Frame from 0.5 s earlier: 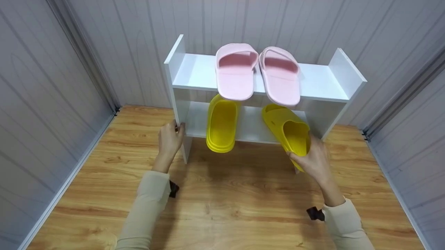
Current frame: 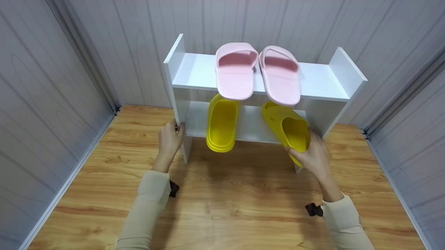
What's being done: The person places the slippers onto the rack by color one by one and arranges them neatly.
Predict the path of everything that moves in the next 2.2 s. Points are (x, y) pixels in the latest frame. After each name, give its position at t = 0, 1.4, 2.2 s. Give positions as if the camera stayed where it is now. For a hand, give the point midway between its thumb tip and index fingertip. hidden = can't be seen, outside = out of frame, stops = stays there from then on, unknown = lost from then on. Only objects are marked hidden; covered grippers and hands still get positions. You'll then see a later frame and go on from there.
yellow slipper: (287, 130) (286, 132) (270, 126)
right hand: (291, 138) (302, 152) (281, 148)

